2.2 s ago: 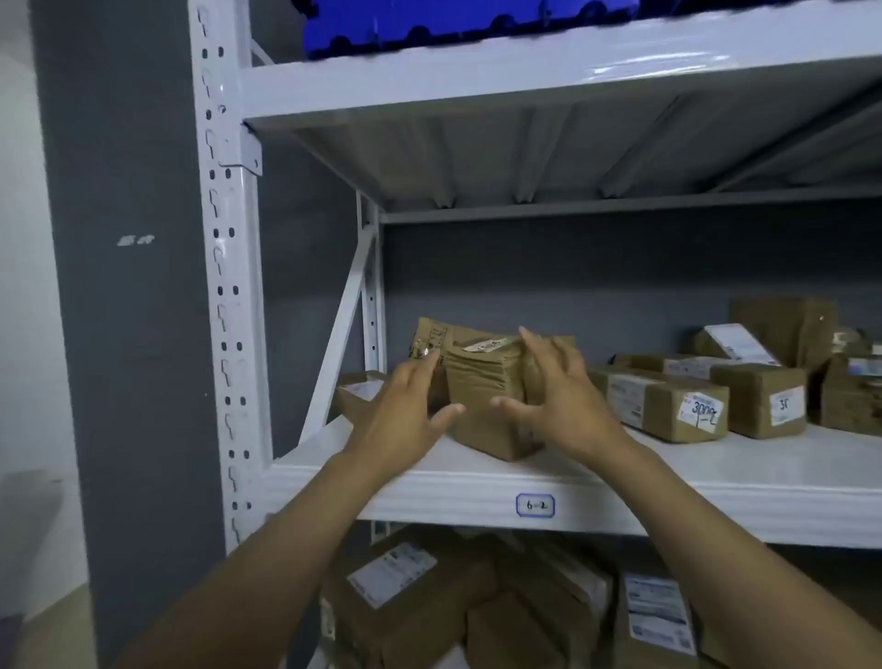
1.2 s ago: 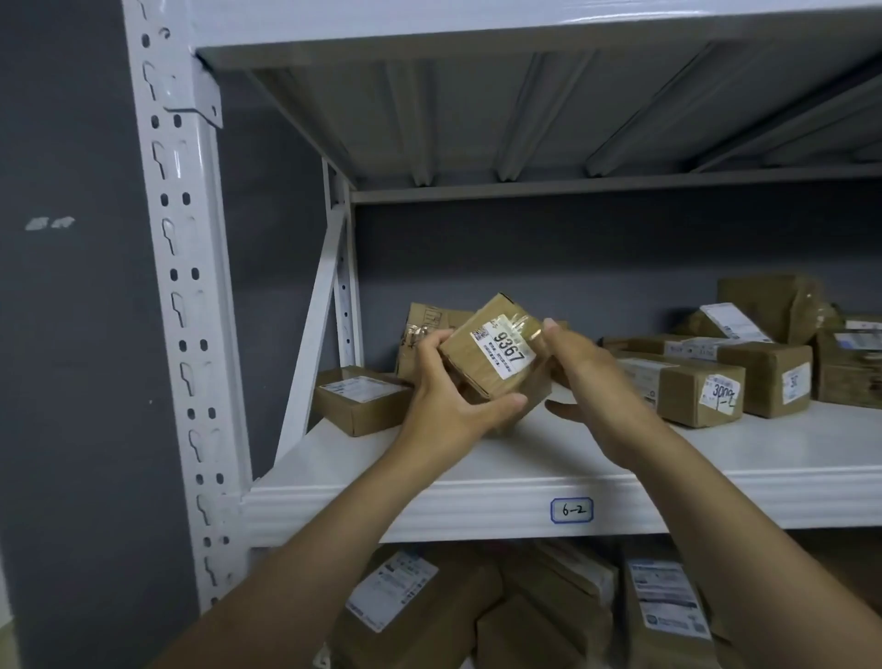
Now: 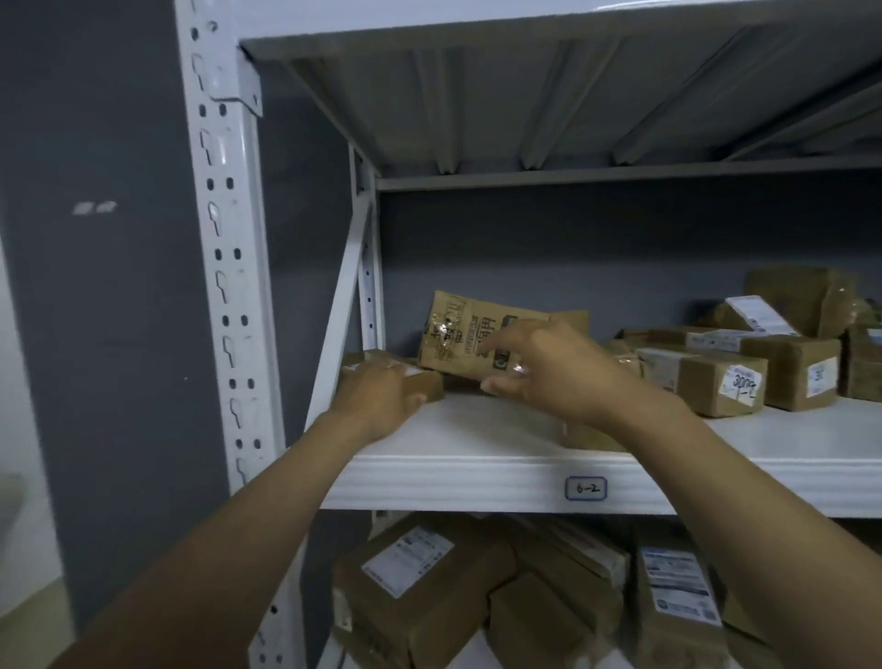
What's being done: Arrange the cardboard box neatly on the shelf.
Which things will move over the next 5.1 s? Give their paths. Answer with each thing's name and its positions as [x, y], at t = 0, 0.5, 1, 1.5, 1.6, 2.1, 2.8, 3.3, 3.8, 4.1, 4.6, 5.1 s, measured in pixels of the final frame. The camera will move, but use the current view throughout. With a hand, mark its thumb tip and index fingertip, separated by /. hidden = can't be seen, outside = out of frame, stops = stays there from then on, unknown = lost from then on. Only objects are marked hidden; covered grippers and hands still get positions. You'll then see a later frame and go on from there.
flat cardboard box labeled 6321: [393, 378] [386, 393] [349, 400] [375, 352] [391, 340] [480, 318] [338, 368] [317, 399] [301, 380] [286, 422] [254, 398] [250, 395]
printed cardboard box labeled 9082: [482, 341] [505, 357] stops
left hand: [431, 397]/[419, 376] [420, 427]/[396, 376] [419, 467]/[391, 375] [387, 381]/[368, 309] [402, 351]/[375, 267] [424, 381]/[356, 274] [364, 376]/[364, 349] [358, 454]/[357, 365] [319, 390]/[292, 317] [311, 397]/[327, 334] [271, 430]/[231, 320] [281, 409]/[252, 314]
right hand: [478, 376]/[471, 337] [435, 408]/[441, 385] [423, 391]/[419, 364] [413, 402]/[425, 309] [417, 366]/[425, 298] [517, 243]/[514, 254] [387, 365]/[403, 300] [367, 389]/[394, 335] [363, 408]/[399, 393] [316, 419]/[346, 340] [280, 398]/[289, 346] [297, 398]/[320, 327]

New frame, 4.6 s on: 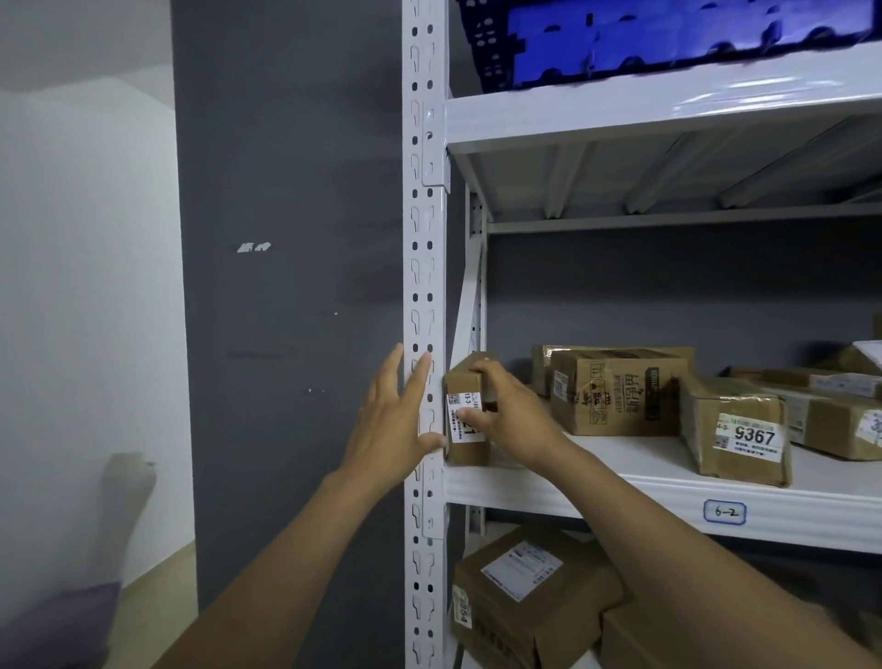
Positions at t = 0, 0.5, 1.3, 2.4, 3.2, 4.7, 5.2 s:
small cardboard box labeled 9367: [737, 430] [737, 430] [736, 435] [525, 423] stops
flat cardboard box labeled 6321: [469, 408] [467, 406] [500, 393] stops
printed cardboard box labeled 9082: [617, 392] [617, 392] [617, 392] [617, 392] [623, 392] [675, 404] [716, 386]
left hand: [447, 436]/[423, 347] [460, 419]/[441, 344] [716, 454]/[687, 366] [517, 427]/[501, 355] [617, 380]/[608, 343] [653, 413]/[612, 353] [718, 395]/[663, 319]
right hand: [459, 411]/[464, 370] [474, 412]/[488, 356] [740, 442]/[739, 390] [537, 417]/[535, 384] [655, 395]/[650, 376] [790, 358]/[763, 350] [812, 375]/[782, 365]

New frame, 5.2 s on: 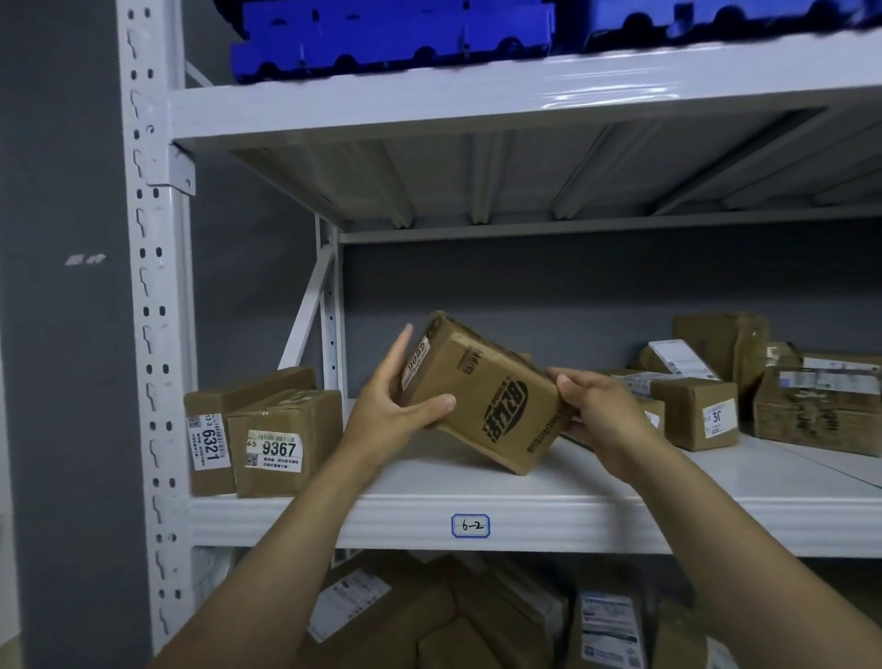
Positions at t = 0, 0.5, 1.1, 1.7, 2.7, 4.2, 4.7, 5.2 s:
printed cardboard box labeled 9082: [485, 393] [460, 386] [437, 437] [376, 433] [368, 424] stops
long cardboard box labeled 1834: [473, 368] [473, 368] [473, 368] [473, 368] [478, 377] [431, 386] [494, 330] [536, 336]
left hand: [455, 405]/[414, 328] [452, 393]/[418, 322] [424, 423]/[401, 362] [311, 457]/[313, 387] [515, 377]/[503, 349] [519, 390]/[508, 348] [562, 340]/[537, 267] [627, 370]/[541, 292]
right hand: [559, 378]/[538, 370] [516, 363]/[511, 347] [450, 428]/[460, 377] [376, 422]/[386, 372] [565, 425]/[566, 415] [584, 398]/[583, 387] [603, 346]/[593, 333] [620, 345]/[621, 313]

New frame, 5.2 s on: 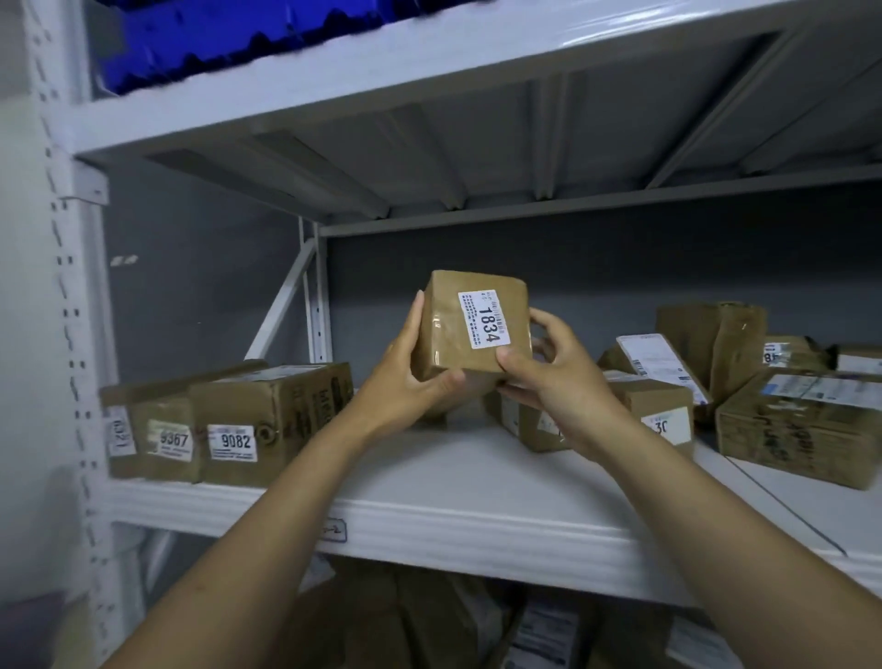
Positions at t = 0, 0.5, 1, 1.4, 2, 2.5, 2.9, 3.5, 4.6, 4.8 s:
long cardboard box labeled 1834: [473, 331] [411, 385] [389, 432] [344, 428] [350, 425] [362, 421] stops
narrow cardboard box labeled 3009: [531, 419] [531, 419] [531, 419] [531, 419] [531, 419] [531, 419] [555, 414] [542, 410] [520, 442] [504, 445]
left hand: [479, 377]/[424, 288] [400, 426]/[355, 339] [302, 423]/[283, 342] [268, 439]/[272, 367] [294, 442]/[297, 360] [478, 396]/[468, 350] [574, 426]/[565, 370] [601, 416]/[561, 390] [517, 481]/[506, 397] [470, 444]/[473, 375]
right hand: [497, 346]/[515, 309] [437, 403]/[442, 336] [383, 451]/[394, 387] [336, 432]/[342, 381] [352, 432]/[347, 381] [577, 427]/[574, 420] [650, 439]/[618, 387] [651, 435]/[620, 385] [534, 461]/[532, 406] [513, 462]/[509, 408]

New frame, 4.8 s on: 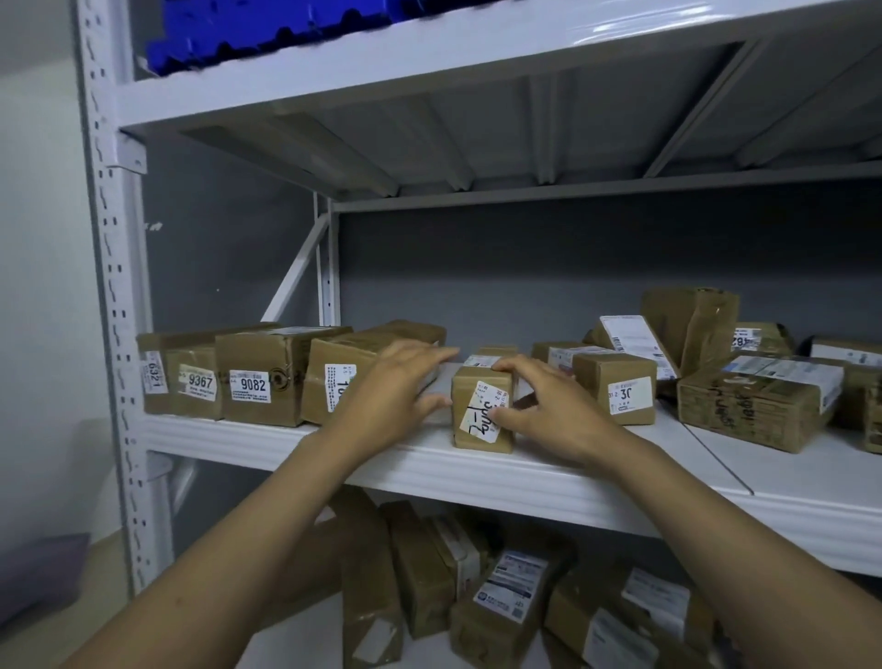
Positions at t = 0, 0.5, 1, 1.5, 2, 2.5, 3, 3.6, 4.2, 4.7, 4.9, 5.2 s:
narrow cardboard box labeled 3009: [485, 401] [426, 395] [413, 398] [416, 397] stops
cardboard box with red tape labeled 30: [599, 381] [599, 381] [599, 381] [599, 381] [601, 383] [594, 379] [578, 387] [581, 412] [511, 404] [468, 400] [467, 400] [475, 402]
left hand: [452, 392]/[457, 335] [372, 386]/[359, 327] [352, 396]/[357, 333] [390, 391]/[398, 321] [567, 382]/[564, 341] [674, 377]/[607, 353] [612, 400]/[568, 319] [570, 435]/[563, 368] [443, 414]/[441, 342] [412, 419]/[414, 347] [414, 412]/[415, 348] [495, 378]/[493, 330]
right hand: [486, 409]/[487, 366] [421, 402]/[419, 359] [406, 390]/[405, 356] [417, 394]/[423, 349] [643, 392]/[640, 378] [705, 419]/[684, 378] [628, 378]/[619, 352] [587, 428]/[591, 362] [509, 422]/[509, 362] [465, 411]/[465, 359] [464, 408]/[466, 356] [550, 405]/[551, 360]

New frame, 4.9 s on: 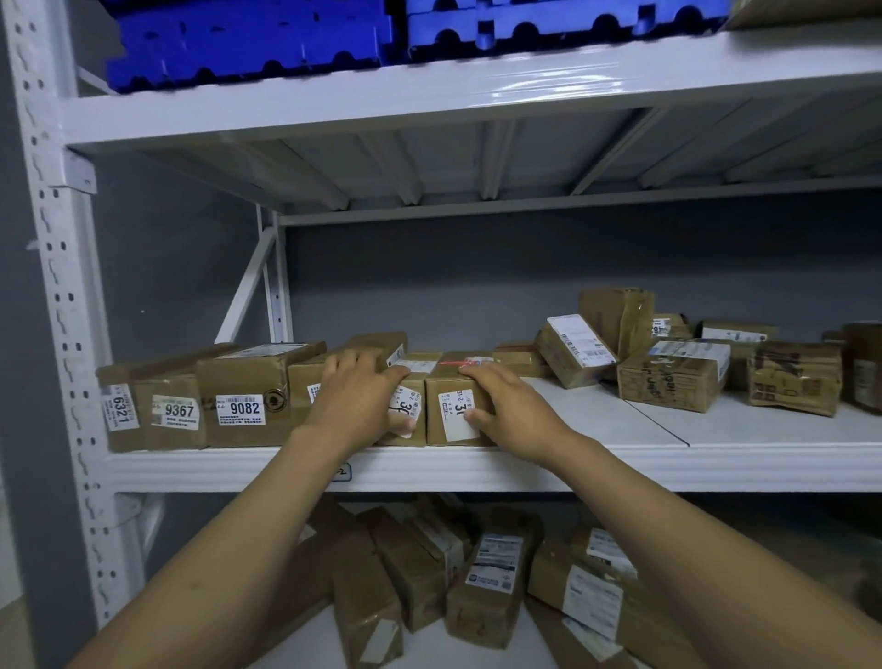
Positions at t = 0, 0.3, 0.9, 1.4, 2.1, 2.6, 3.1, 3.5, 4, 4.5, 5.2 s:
cardboard box with red tape labeled 30: [460, 400] [469, 400] [500, 396] [469, 395] [447, 399] stops
small box with purple tape and white shipping label: [575, 349] [575, 349] [575, 349] [575, 349] [577, 349] [566, 353] [587, 324] [604, 344] [615, 346] [618, 355] [557, 399]
left hand: [419, 415]/[410, 357] [491, 377]/[481, 335] [569, 395]/[534, 369] [507, 391]/[490, 358] [588, 344]/[565, 323] [592, 338]/[572, 328] [609, 311]/[574, 276] [602, 322]/[599, 326] [614, 358]/[603, 340] [657, 387]/[615, 314] [559, 387]/[549, 341]
right hand: [465, 406]/[459, 360] [537, 396]/[530, 358] [624, 387]/[613, 380] [568, 394]/[550, 371] [639, 370]/[631, 365] [640, 365]/[634, 361] [647, 337]/[640, 315] [671, 368]/[680, 309] [699, 353]/[698, 298] [702, 315]/[673, 335] [591, 399]/[581, 354]

